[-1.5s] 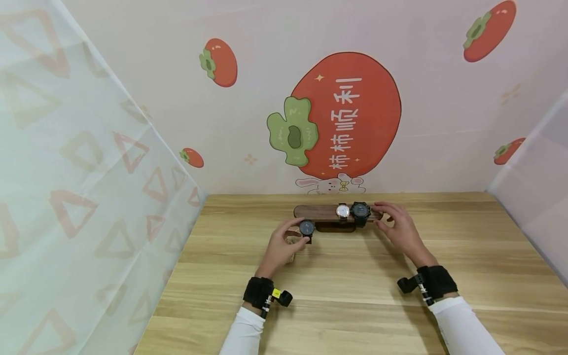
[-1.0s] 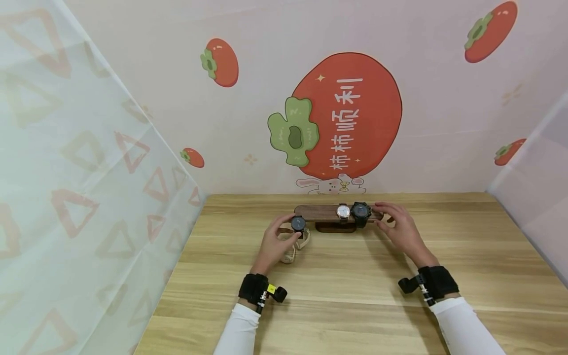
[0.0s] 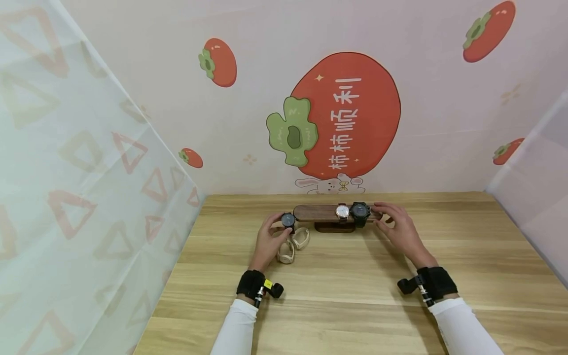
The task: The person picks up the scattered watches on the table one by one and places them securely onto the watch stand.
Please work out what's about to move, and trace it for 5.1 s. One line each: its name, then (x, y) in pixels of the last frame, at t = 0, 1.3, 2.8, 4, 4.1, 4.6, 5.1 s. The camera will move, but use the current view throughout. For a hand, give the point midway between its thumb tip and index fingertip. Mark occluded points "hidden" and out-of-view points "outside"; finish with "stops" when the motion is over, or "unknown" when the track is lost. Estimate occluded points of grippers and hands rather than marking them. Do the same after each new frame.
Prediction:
black watch with dark blue-grey dial: (288, 220) (294, 212) (301, 211) (307, 212) (307, 212) (310, 211) (312, 212)
left hand: (284, 222) (290, 213) (297, 212) (304, 213) stops

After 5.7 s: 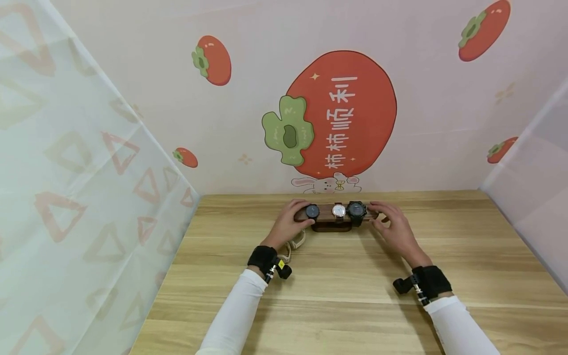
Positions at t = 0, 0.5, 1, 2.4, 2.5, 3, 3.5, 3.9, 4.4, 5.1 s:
black watch with dark blue-grey dial: (312, 211) (314, 211) (316, 211) (324, 211) stops
left hand: (309, 212) (311, 212) (313, 212) (320, 212) (321, 212) (321, 212) (315, 209) (298, 207) (290, 230) (295, 244)
right hand: (366, 214) (366, 215) (366, 215) (367, 214) (367, 215) (367, 214) (366, 215) (366, 217) (362, 223) (342, 241)

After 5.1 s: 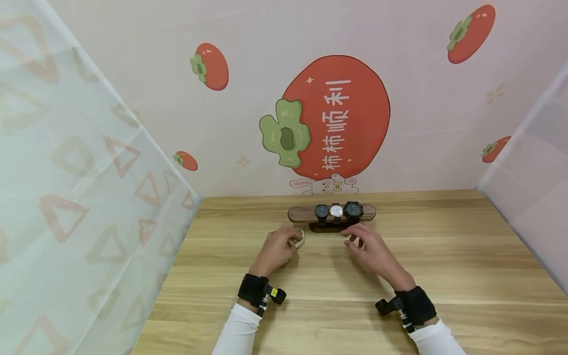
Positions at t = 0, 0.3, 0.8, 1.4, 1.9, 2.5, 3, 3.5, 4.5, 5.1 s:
cream watch with round dial: (298, 238) (302, 239) (315, 245) (325, 253) (327, 252) (328, 248) stops
left hand: (294, 244) (299, 244) (314, 247) (327, 245) (326, 242) (325, 248) stops
right hand: (339, 240) (336, 244) (334, 247) (327, 249) (324, 253) (329, 248) stops

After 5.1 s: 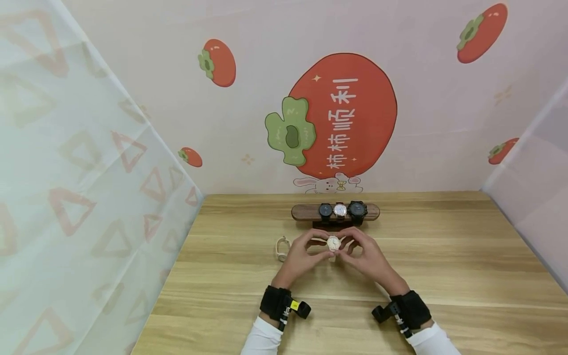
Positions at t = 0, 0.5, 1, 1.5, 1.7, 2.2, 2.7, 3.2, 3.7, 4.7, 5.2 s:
cream watch with round dial: (334, 244) (332, 245) (330, 245) (328, 241) (325, 240) (322, 237) (315, 230) (303, 221) (294, 216) (288, 212) (289, 210)
left hand: (329, 247) (330, 248) (328, 248) (325, 244) (322, 243) (319, 240) (313, 233) (301, 224) (291, 219) (285, 214) (286, 212)
right hand: (333, 245) (331, 248) (330, 249) (353, 229) (362, 221) (367, 215) (368, 214) stops

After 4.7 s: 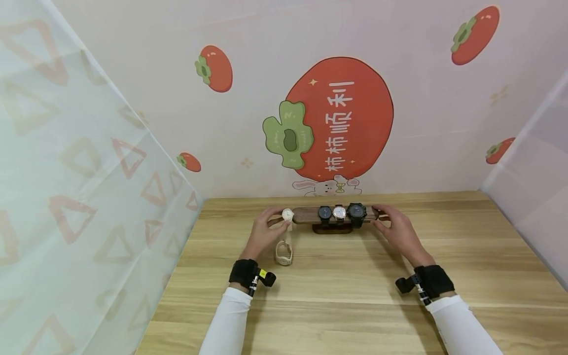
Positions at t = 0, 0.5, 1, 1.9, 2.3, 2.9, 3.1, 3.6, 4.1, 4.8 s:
cream watch with round dial: (288, 215) (288, 213) (292, 213) (294, 215) (295, 214) (299, 213) (301, 214) (304, 214) (307, 214) (311, 213)
left hand: (285, 217) (285, 215) (289, 214) (291, 216) (292, 215) (295, 214) (297, 215) (301, 215) (305, 215) (309, 214)

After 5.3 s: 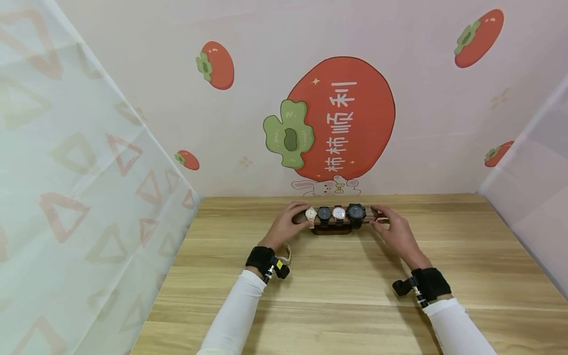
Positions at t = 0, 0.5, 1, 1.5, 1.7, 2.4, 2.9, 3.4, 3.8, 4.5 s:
beige watch with white dial: (285, 253) (285, 253) (285, 253) (284, 254) (286, 255) (293, 258) (312, 255) (333, 251) stops
left hand: (309, 215) (298, 211) (284, 230) (283, 263) (283, 265) (292, 263) (310, 254) (328, 249) stops
right hand: (368, 215) (371, 216) (373, 222) (363, 234) (360, 236) (354, 241) (340, 244) (333, 248) stops

